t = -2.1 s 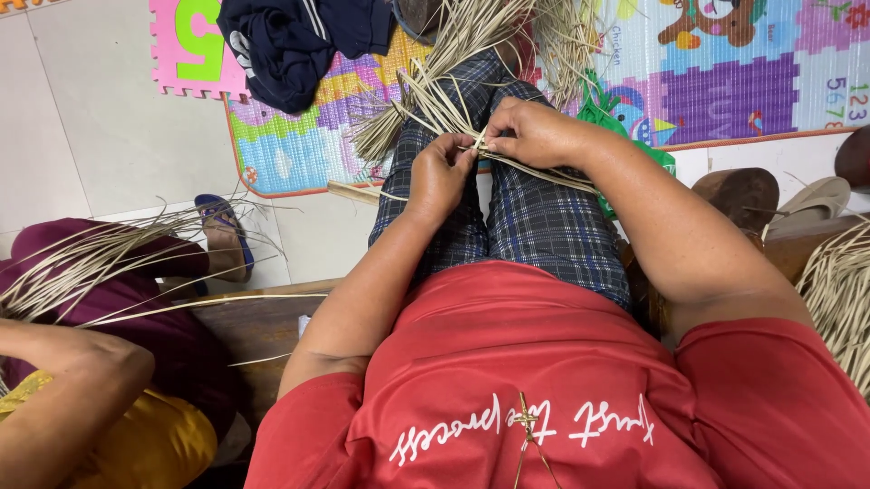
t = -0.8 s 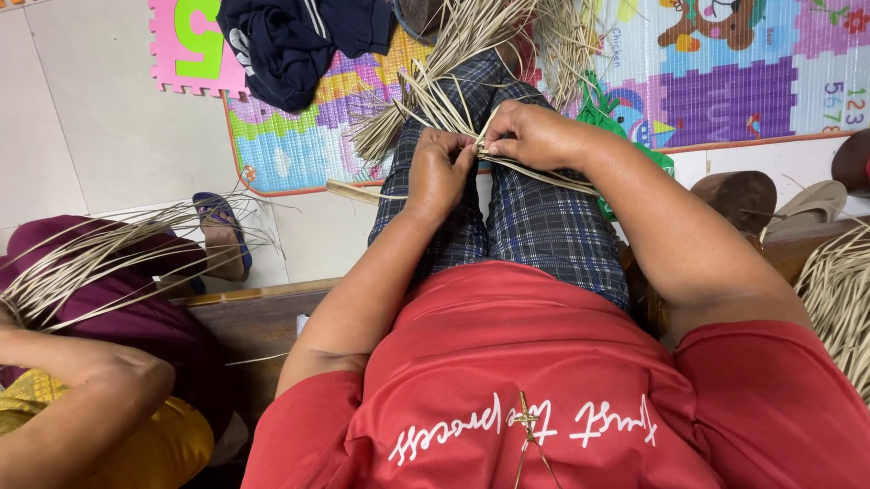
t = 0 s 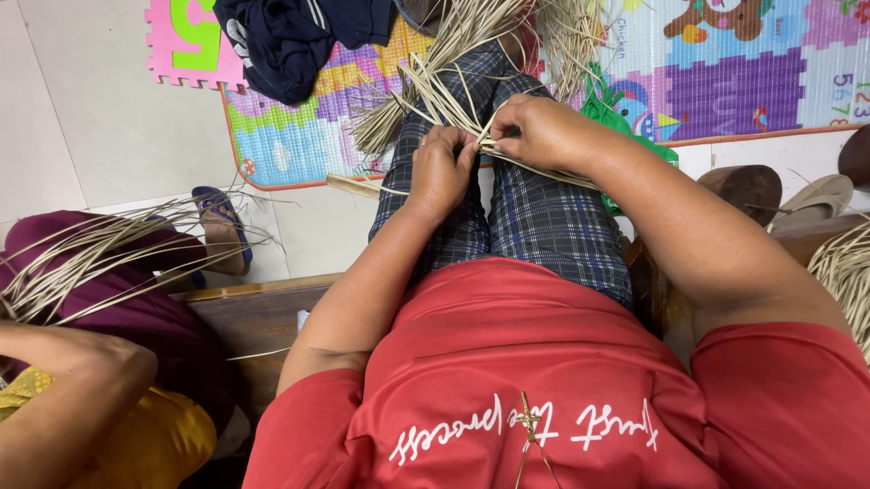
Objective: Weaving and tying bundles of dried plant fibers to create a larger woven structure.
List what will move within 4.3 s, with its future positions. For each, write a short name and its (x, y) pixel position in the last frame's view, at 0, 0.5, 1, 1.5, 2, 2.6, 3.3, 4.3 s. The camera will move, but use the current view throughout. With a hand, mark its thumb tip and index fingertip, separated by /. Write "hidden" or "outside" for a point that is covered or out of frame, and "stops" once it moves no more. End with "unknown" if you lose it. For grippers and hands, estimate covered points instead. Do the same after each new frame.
partly woven bundle of dried fibers: (484, 140) (488, 142) (491, 143) (490, 146) (491, 146) (489, 143) (488, 139) (468, 119)
left hand: (477, 146)/(471, 150) (478, 147)/(474, 151) (484, 148)/(481, 146) (487, 153)/(482, 150) (487, 151)/(481, 150) (484, 154)/(484, 143) (485, 150)/(479, 146) (447, 111)/(446, 117)
right hand: (497, 147)/(502, 142) (500, 158)/(510, 158) (501, 153)/(507, 153) (496, 145)/(498, 144) (500, 146)/(502, 147) (514, 162)/(523, 162) (510, 156)/(512, 143) (512, 141)/(517, 144)

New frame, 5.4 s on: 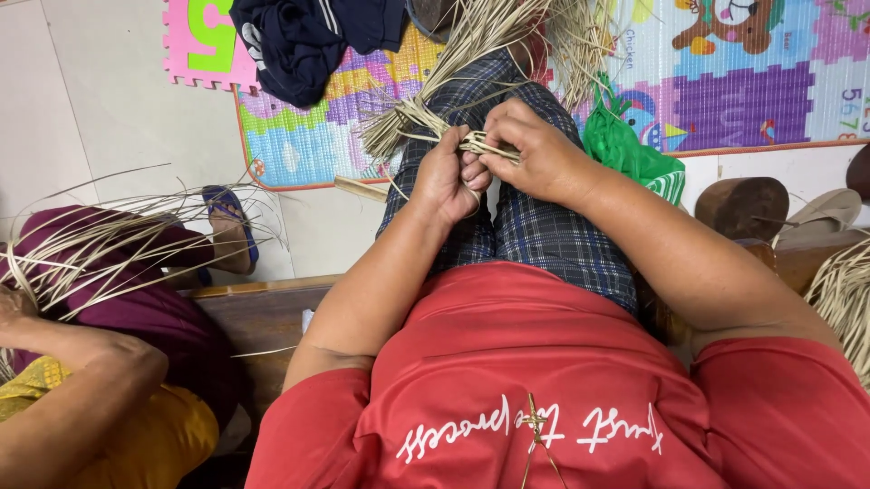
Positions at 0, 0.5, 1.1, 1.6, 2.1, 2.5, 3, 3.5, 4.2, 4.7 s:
left hand: (467, 127)/(469, 144) (466, 138)/(469, 147) (463, 127)/(470, 132) (462, 112)/(474, 125) (469, 120)/(484, 126) (471, 121)/(482, 127) (475, 119)/(482, 128) (473, 117)/(472, 134) (466, 120)/(475, 130) (466, 123)/(478, 130)
right hand: (482, 156)/(491, 150) (493, 160)/(501, 155) (491, 151)/(494, 150) (481, 153)/(484, 162) (485, 142)/(484, 152) (482, 142)/(482, 155) (490, 143)/(490, 157) (489, 146)/(487, 127) (485, 152)/(488, 148) (484, 146)/(488, 126)

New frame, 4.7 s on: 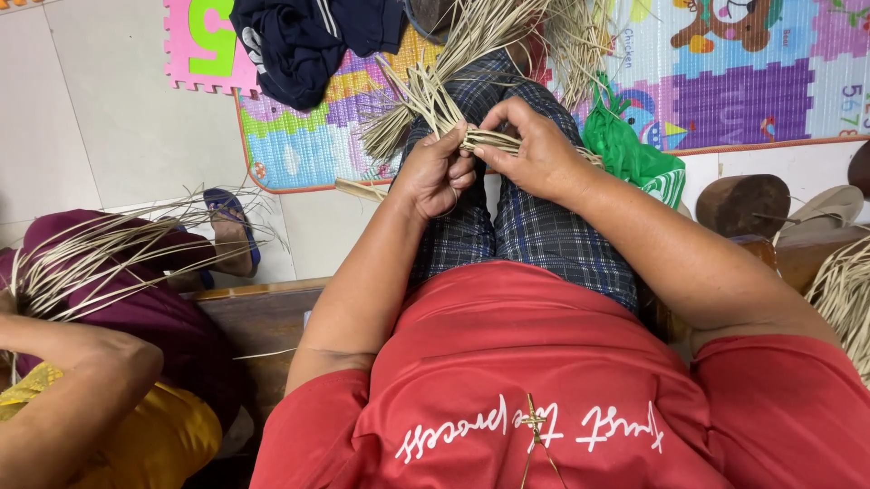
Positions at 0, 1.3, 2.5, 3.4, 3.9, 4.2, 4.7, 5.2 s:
partly woven bundle of dried fibers: (472, 136) (475, 132) (476, 135) (478, 139) (483, 143) (486, 145) (490, 150) (483, 152)
left hand: (464, 123)/(476, 131) (457, 131)/(468, 130) (470, 140)/(468, 139) (471, 144)/(473, 149) (477, 149)/(478, 155) (481, 151)/(477, 158) (482, 156)/(476, 167) (476, 157)/(473, 163)
right hand: (482, 146)/(485, 126) (490, 135)/(492, 138) (490, 139)/(492, 138) (495, 153)/(493, 134) (497, 154)/(502, 153) (490, 142)/(493, 145) (497, 137)/(485, 129) (494, 160)/(494, 155)

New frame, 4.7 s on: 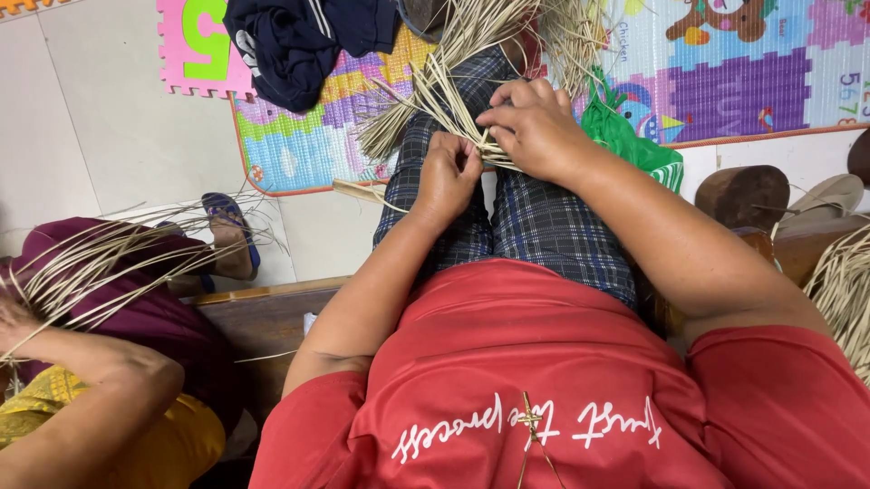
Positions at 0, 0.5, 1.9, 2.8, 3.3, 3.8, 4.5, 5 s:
right hand: (491, 133)/(479, 126) (488, 156)/(488, 151) (486, 162)/(487, 166) (478, 163)/(479, 146) (503, 171)/(501, 162) (502, 165)/(501, 160) (504, 173)/(503, 167) (510, 176)/(510, 169)

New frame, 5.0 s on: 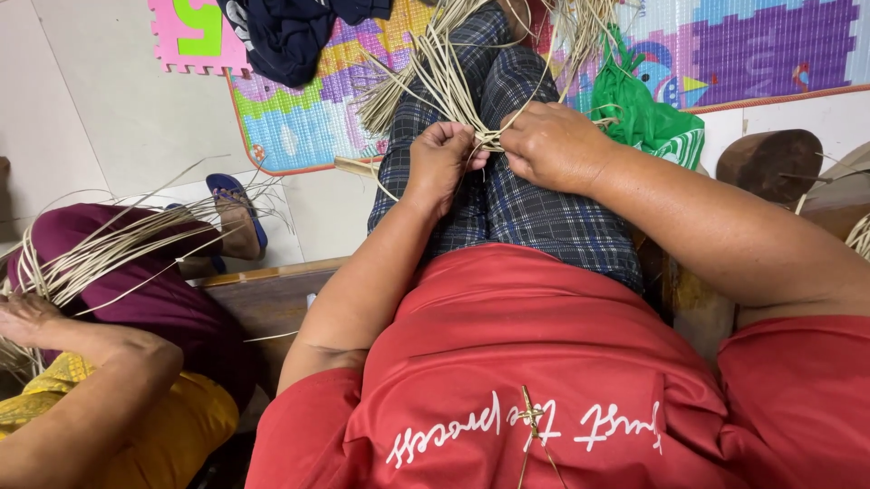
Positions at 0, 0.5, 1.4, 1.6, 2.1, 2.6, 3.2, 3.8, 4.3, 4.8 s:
partly woven bundle of dried fibers: (485, 137) (489, 136) (487, 136) (487, 135) (490, 137) (492, 136) (494, 135) (495, 133) (486, 122) (488, 118)
left hand: (468, 128)/(470, 132) (478, 137)/(475, 135) (476, 139)/(474, 136) (477, 142)/(474, 146) (483, 143)/(481, 147) (483, 143)/(483, 144) (484, 143)/(484, 141) (487, 139)/(487, 137) (478, 127)/(478, 123) (484, 127)/(480, 120)
right hand: (510, 157)/(510, 148) (511, 155)/(513, 149) (503, 146)/(499, 135) (503, 145)/(498, 136) (504, 148)/(500, 141) (504, 150)/(505, 146) (506, 146)/(508, 143) (507, 144)/(508, 140) (501, 132)/(493, 128) (503, 125)/(496, 124)

